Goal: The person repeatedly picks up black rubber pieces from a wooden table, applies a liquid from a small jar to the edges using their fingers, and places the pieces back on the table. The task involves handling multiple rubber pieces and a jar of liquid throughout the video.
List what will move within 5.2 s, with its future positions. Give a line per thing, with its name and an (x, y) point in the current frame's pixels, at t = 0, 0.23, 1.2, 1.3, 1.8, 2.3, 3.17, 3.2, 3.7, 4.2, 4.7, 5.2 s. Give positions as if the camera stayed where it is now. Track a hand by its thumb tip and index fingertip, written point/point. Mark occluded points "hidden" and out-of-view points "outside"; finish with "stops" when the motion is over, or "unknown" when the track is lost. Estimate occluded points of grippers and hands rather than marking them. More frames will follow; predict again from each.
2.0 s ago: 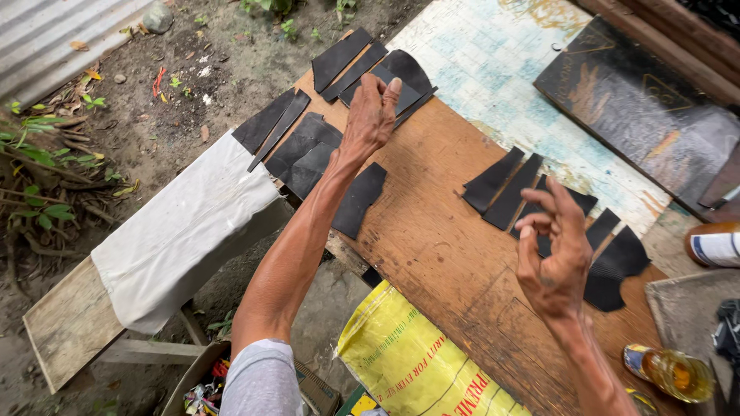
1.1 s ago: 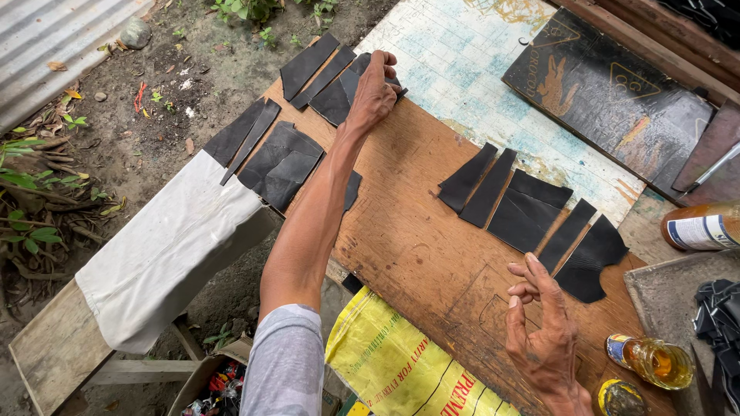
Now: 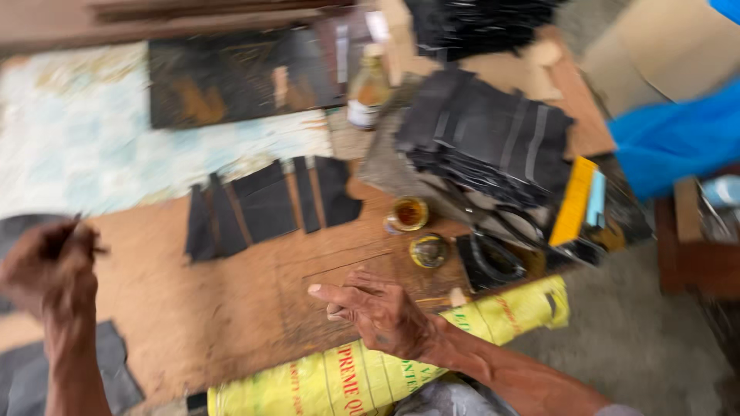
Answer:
wide rectangular black rubber piece: (552, 144) (552, 144) (643, 74) (583, 173) (398, 275) (368, 282) (357, 283) (357, 282) (358, 288) (367, 289) (381, 287) (380, 286)
left hand: (81, 221)/(88, 221) (212, 273)/(230, 293) (366, 300)/(354, 266) (356, 284)/(348, 259) (393, 268)/(386, 254) (385, 306)/(354, 249) (370, 298)/(342, 252) (370, 299)/(342, 253) (372, 303)/(344, 256) (379, 304)/(354, 251) (392, 310)/(366, 240) (390, 308)/(364, 240)
right hand: (349, 304)/(328, 283) (515, 187)/(513, 178) (734, 151)/outside (634, 186)/(662, 138) (422, 232)/(410, 188) (435, 221)/(406, 211) (436, 210)/(421, 212) (436, 211)/(420, 212) (427, 220)/(419, 213) (419, 221)/(412, 213) (399, 254)/(388, 218) (399, 260)/(383, 222)

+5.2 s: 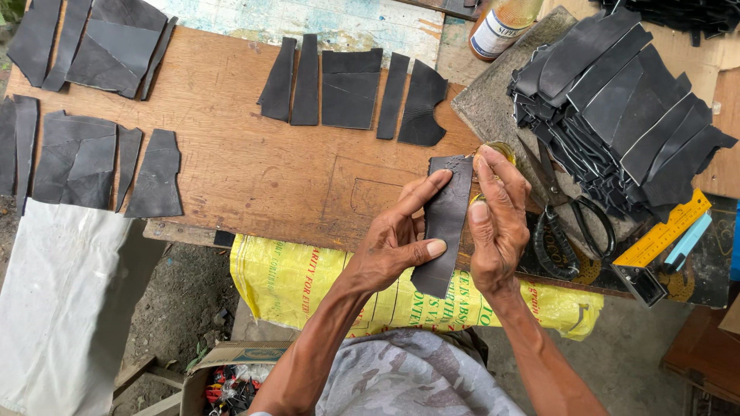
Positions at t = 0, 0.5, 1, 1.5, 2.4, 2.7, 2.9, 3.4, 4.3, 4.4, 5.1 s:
wide rectangular black rubber piece: (443, 225) (437, 211) (432, 198) (426, 194) (419, 172) (419, 172) (419, 171) (422, 172) (393, 195) (369, 237) (164, 69)
left hand: (447, 250)/(446, 174) (444, 237)/(436, 161) (440, 227)/(426, 151) (437, 223)/(418, 144) (442, 222)/(407, 122) (437, 219)/(405, 125) (439, 218)/(406, 123) (435, 213)/(411, 127) (393, 216)/(386, 168) (337, 234)/(348, 217) (184, 87)/(173, 88)
right hand: (478, 209)/(479, 163) (469, 233)/(462, 193) (462, 246)/(456, 202) (483, 262)/(465, 222) (437, 250)/(450, 202) (432, 246)/(449, 213) (433, 244)/(450, 213) (469, 265)/(452, 216) (424, 247)/(450, 195) (413, 260)/(433, 203) (279, 195)/(276, 134)

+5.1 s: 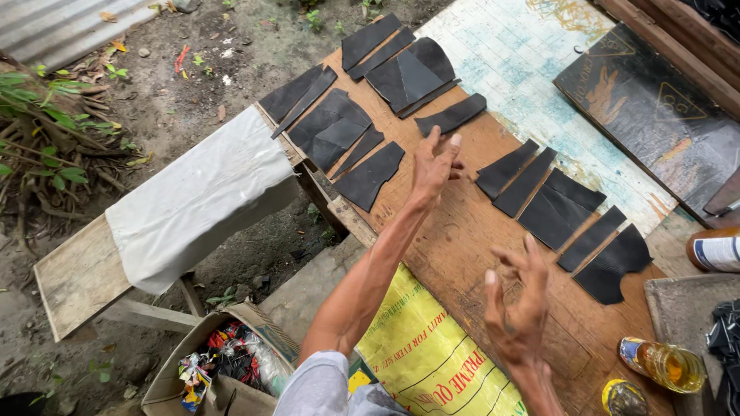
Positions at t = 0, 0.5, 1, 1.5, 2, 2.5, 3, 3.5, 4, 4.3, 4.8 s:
wide rectangular black rubber piece: (451, 116) (439, 104) (448, 95) (448, 103) stops
tapered black rubber piece: outside outside outside outside outside outside outside (553, 319) (559, 331) (572, 340) (583, 344)
left hand: (459, 137)/(436, 127) (448, 127)/(425, 119) (426, 57)/(423, 75) (429, 65)/(413, 85) (581, 143)/(586, 135) outside outside (561, 345)/(580, 306) (564, 354)/(584, 319) (580, 362)/(598, 327) (594, 369)/(607, 326)
right hand: (495, 268)/(534, 228) (466, 143)/(473, 82) (463, 145)/(464, 81) (473, 217)/(493, 177) outside outside outside (700, 412)/(688, 374) (712, 414)/(690, 382) (712, 411)/(694, 385) (702, 408)/(685, 381)

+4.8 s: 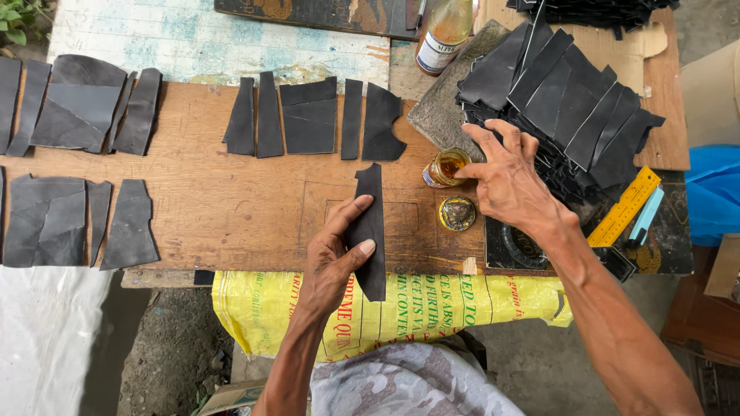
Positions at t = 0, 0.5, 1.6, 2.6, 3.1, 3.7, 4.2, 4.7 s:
tapered black rubber piece: (368, 231) (381, 234) (393, 218) (373, 194) (372, 187) (368, 188) (390, 208) (410, 226)
left hand: (376, 248)/(370, 203) (387, 253)/(388, 198) (401, 241)/(396, 179) (389, 248)/(368, 155) (399, 240)/(363, 152) (390, 229)/(354, 150) (394, 253)/(385, 165) (410, 281)/(407, 184)
right hand: (481, 188)/(460, 180) (452, 191)/(456, 173) (422, 232)/(415, 194) (415, 261)/(405, 219) (404, 259)/(408, 227) (419, 271)/(416, 241) (424, 248)/(412, 201) (439, 224)/(432, 168)

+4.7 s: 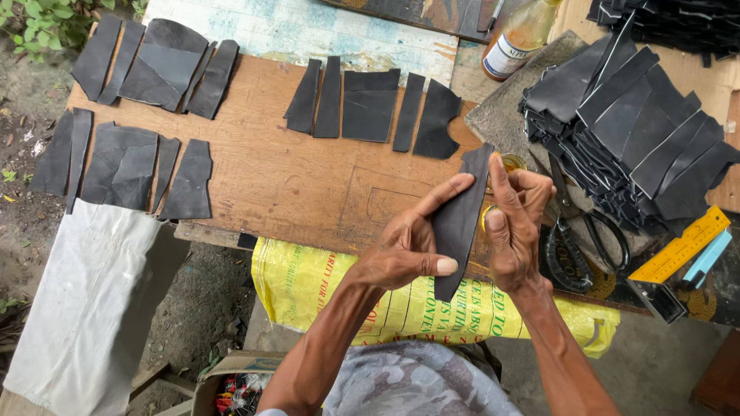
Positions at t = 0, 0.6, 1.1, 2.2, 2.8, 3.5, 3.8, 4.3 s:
tapered black rubber piece: (460, 220) (360, 183) (213, 146) outside outside stops
narrow black rubber strip: hidden hidden hidden hidden hidden (598, 38) (598, 38) (627, 17)
left hand: (457, 270)/(464, 178) (389, 214)/(346, 148) (265, 166)/(215, 139) outside outside (585, 25)/(555, 1) (604, 19)/outside (633, 55)/(620, 37)
right hand: (493, 220)/(494, 165) (398, 256)/(413, 218) (303, 191)/(302, 172) (266, 166)/(264, 109) (309, 179)/(303, 128) (732, 166)/outside (733, 154)/outside (630, 104)/outside

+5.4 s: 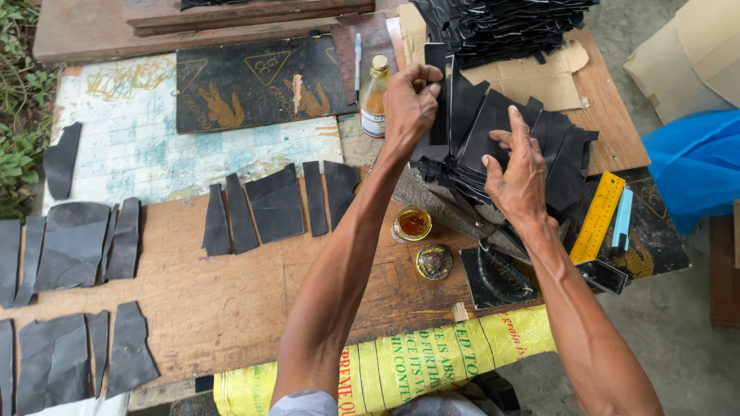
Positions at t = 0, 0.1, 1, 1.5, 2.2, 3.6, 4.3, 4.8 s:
narrow black rubber strip: (437, 95) (423, 107) (380, 181) (361, 274) (364, 283) (374, 296) (371, 295) (361, 289)
left hand: (434, 91)/(438, 80) (421, 96)/(424, 86) (381, 193)/(374, 160) (367, 301)/(355, 254) (371, 309)/(357, 263) (382, 330)/(365, 251) (381, 330)/(362, 250) (370, 324)/(353, 243)
right hand: (487, 163)/(515, 107) (487, 163)/(515, 106) (482, 181)/(458, 154) (444, 232)/(412, 227) (445, 229)/(419, 230) (384, 277)/(378, 249) (389, 290)/(379, 259) (384, 305)/(378, 276)

